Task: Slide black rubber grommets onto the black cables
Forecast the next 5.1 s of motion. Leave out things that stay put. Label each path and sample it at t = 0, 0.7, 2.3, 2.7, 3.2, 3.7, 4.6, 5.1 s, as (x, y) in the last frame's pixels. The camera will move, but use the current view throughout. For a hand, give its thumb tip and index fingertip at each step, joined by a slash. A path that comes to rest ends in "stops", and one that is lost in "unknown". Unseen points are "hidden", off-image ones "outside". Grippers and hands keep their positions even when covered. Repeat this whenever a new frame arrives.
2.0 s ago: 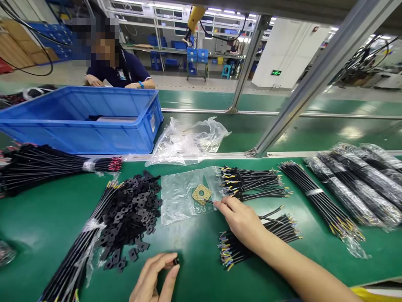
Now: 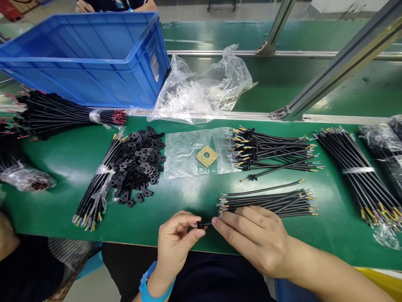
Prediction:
black cable with colored wire ends: (237, 226) (233, 241) hidden hidden hidden hidden hidden hidden
black rubber grommet: (200, 226) (209, 240) (248, 180) hidden hidden hidden hidden hidden
black cable with colored wire ends: (264, 189) (264, 189) hidden (253, 182) (242, 180) (240, 177) (228, 230) (231, 228)
black rubber grommet: hidden hidden hidden (172, 201) (176, 207) (170, 217) (175, 220) (183, 225)
left hand: (203, 228)/(199, 222) (214, 242)/(212, 237) unknown
right hand: (232, 232)/(213, 221) (215, 240)/(212, 240) (251, 192)/(252, 192) (242, 182)/(241, 184) (232, 173)/(224, 173) (236, 174)/(223, 165) (241, 232)/(205, 232) (239, 227)/(211, 229)

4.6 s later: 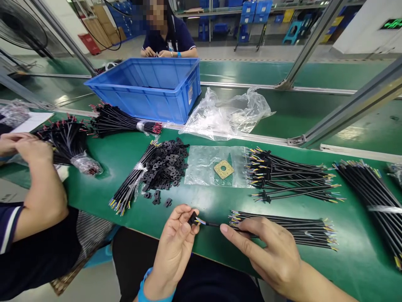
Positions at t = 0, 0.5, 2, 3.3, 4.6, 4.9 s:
black cable with colored wire ends: (242, 232) (244, 232) (244, 252) hidden hidden hidden
black rubber grommet: (193, 218) (198, 225) (220, 249) (261, 196) hidden hidden
black rubber grommet: hidden hidden hidden (167, 207) (185, 205) (190, 204)
left hand: (188, 220)/(186, 208) (200, 230)/(190, 215) (227, 259)/(217, 213) (174, 209)/(174, 200) (183, 210)/(184, 199) (189, 206)/(189, 196)
right hand: (253, 236)/(223, 225) (251, 231)/(226, 228) (230, 251)/(224, 253) (266, 213)/(264, 219) (248, 190)/(235, 180) (247, 189)/(232, 178)

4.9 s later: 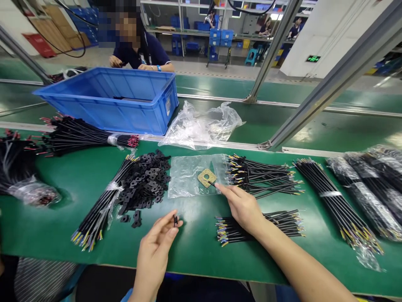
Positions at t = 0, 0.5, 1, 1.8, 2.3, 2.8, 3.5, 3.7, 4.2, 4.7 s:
black cable with colored wire ends: (237, 199) (227, 221) (227, 221) (235, 228) (233, 237) (244, 227) (277, 191) hidden hidden hidden
black rubber grommet: (176, 220) (186, 215) (186, 217) (204, 230) (210, 240) (222, 230) (250, 196) hidden hidden hidden
black rubber grommet: hidden hidden hidden hidden hidden hidden hidden hidden (135, 221) (162, 233)
left hand: (175, 223)/(174, 211) (185, 218)/(186, 208) (184, 220)/(185, 210) (207, 236)/(202, 223) (217, 244)/(213, 232) (217, 246)/(206, 216) (211, 243)/(209, 231) (200, 241)/(203, 235) (143, 223)/(135, 221) (161, 241)/(162, 230)
right hand: (230, 195)/(215, 186) (225, 221)/(208, 215) (224, 222)/(207, 217) (218, 229)/(212, 226) (215, 238)/(215, 247) (230, 228)/(225, 229) (253, 190)/(253, 191) (242, 213)/(242, 215) (238, 214)/(239, 218) (236, 216)/(235, 219)

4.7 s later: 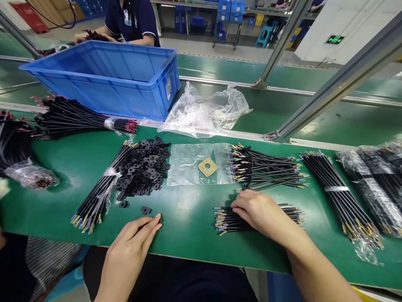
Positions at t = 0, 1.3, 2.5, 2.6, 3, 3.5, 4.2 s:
black cable with colored wire ends: (258, 208) (237, 190) (228, 221) (228, 221) (228, 222) (232, 231) (233, 238)
black rubber grommet: (160, 219) (187, 217) (179, 217) (178, 218) (187, 222) (198, 233) (206, 238)
left hand: (159, 227)/(160, 217) (183, 219)/(186, 214) (177, 219)/(174, 212) (177, 219)/(174, 213) (184, 223)/(182, 217) (199, 235)/(198, 232) (208, 250)/(202, 223)
right hand: (235, 206)/(234, 209) (229, 185)/(217, 178) (227, 225)/(206, 214) (226, 226)/(206, 216) (225, 229)/(207, 221) (219, 234)/(213, 229) (216, 240)/(212, 239)

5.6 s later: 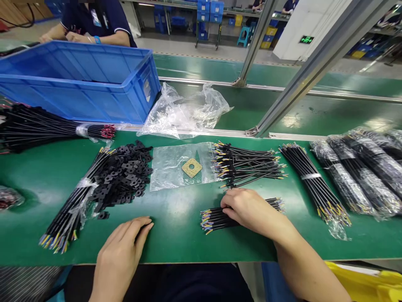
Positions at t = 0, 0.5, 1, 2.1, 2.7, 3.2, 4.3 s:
black cable with colored wire ends: hidden (239, 196) (222, 189) (208, 222) (209, 229) (212, 234) (214, 245)
black rubber grommet: (150, 221) (157, 225) (160, 217) (157, 228) (161, 230) (167, 229) (190, 250)
left hand: (152, 224)/(151, 220) (155, 239)/(159, 225) (160, 222)/(163, 214) (157, 230)/(158, 221) (164, 231)/(160, 225) (170, 232)/(167, 225) (189, 250)/(192, 245)
right hand: (226, 206)/(227, 211) (220, 196)/(217, 198) (210, 184)/(200, 177) (209, 222)/(183, 223) (212, 241)/(188, 230) (212, 247)/(191, 236) (194, 247)/(193, 251)

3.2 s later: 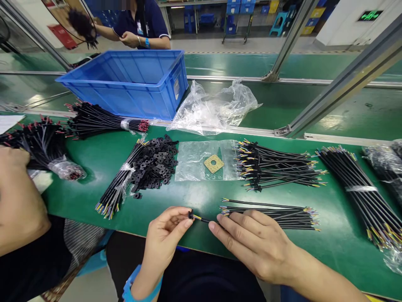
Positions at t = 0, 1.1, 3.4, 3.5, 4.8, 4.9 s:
black cable with colored wire ends: (235, 227) (235, 239) hidden hidden hidden hidden
black rubber grommet: (191, 216) (212, 237) hidden hidden hidden hidden
black cable with colored wire ends: (267, 204) (267, 204) (261, 202) (259, 192) (239, 209) (235, 213)
left hand: (192, 218)/(190, 212) (209, 238)/(214, 234) (154, 212)/(158, 199) (165, 213)/(170, 204) (179, 209)/(184, 199) (180, 210)/(185, 200)
right hand: (235, 239)/(213, 225) (216, 236)/(214, 240) (244, 197)/(245, 201) (240, 186)/(237, 187) (232, 208)/(213, 201) (232, 213)/(212, 206)

